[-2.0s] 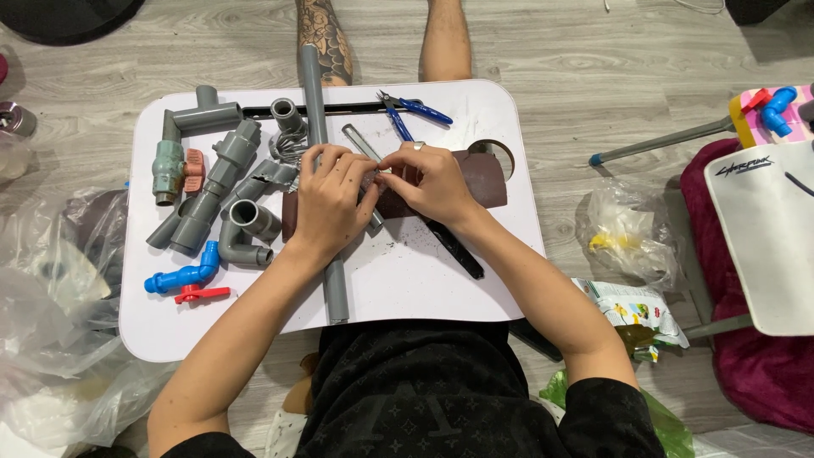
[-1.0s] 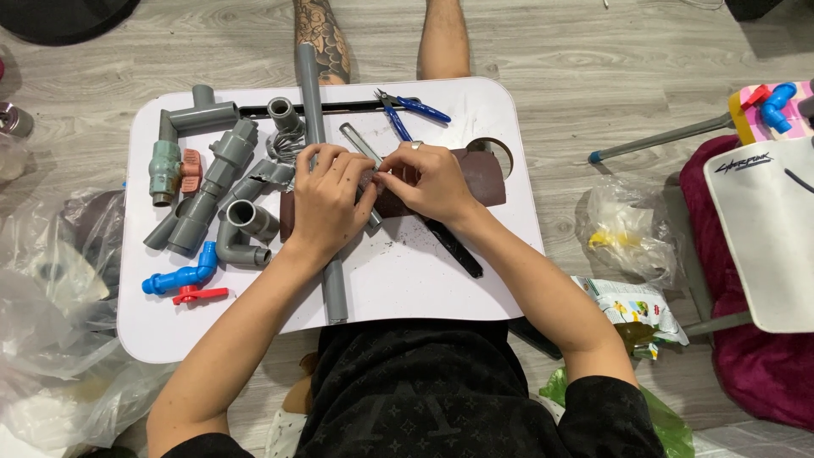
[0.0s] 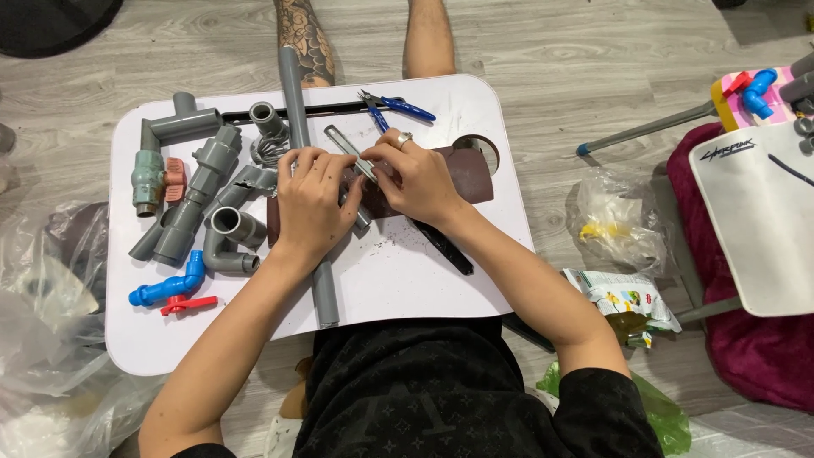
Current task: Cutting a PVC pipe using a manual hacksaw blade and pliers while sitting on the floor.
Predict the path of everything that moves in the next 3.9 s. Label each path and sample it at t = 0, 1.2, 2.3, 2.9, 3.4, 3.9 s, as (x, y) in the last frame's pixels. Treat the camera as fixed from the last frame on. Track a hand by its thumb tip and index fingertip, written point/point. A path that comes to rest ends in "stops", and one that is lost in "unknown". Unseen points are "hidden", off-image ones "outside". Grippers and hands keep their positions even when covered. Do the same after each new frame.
small gray PVC ring: (362, 172) (346, 176) stops
left hand: (361, 173)/(354, 158) (358, 169)/(351, 153) (354, 184)/(352, 168) stops
right hand: (374, 167)/(367, 160) (635, 35)/(656, 69) (380, 166)/(389, 171) (370, 193)/(374, 189) stops

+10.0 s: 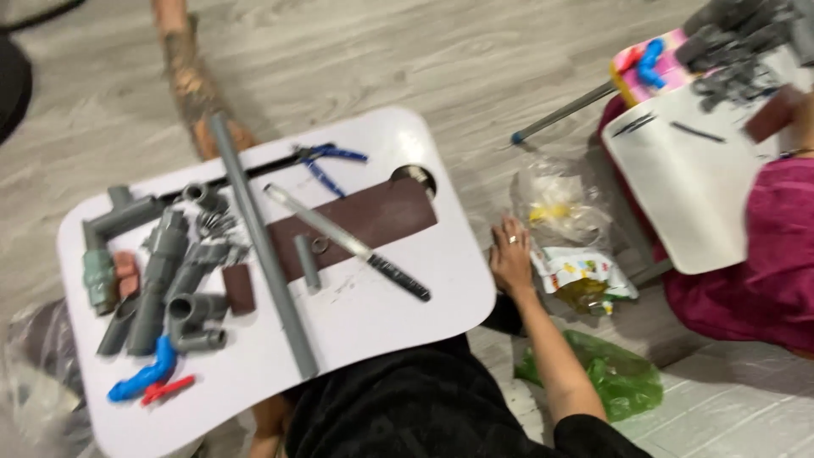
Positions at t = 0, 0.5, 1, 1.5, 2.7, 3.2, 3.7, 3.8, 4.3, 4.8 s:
small gray PVC ring: (320, 244) (320, 244) (320, 244) hidden (303, 267) (303, 265) (308, 268) (309, 268) (305, 266) (301, 265)
left hand: outside outside (305, 287)/(290, 274) (280, 281)/(281, 266) (286, 274)/(277, 259) (288, 276)/(282, 267) (292, 277)/(289, 269) (292, 278)/(291, 270) (287, 278)/(295, 274) (282, 274)/(286, 270)
right hand: (493, 249)/(494, 229) (466, 199)/(458, 199) (329, 268)/(327, 255) (304, 260)/(310, 254) (298, 266)/(300, 264) (302, 263)/(301, 263) (302, 265)/(294, 261) (301, 265)/(293, 263) (296, 264)/(299, 264) (296, 260)/(298, 259)

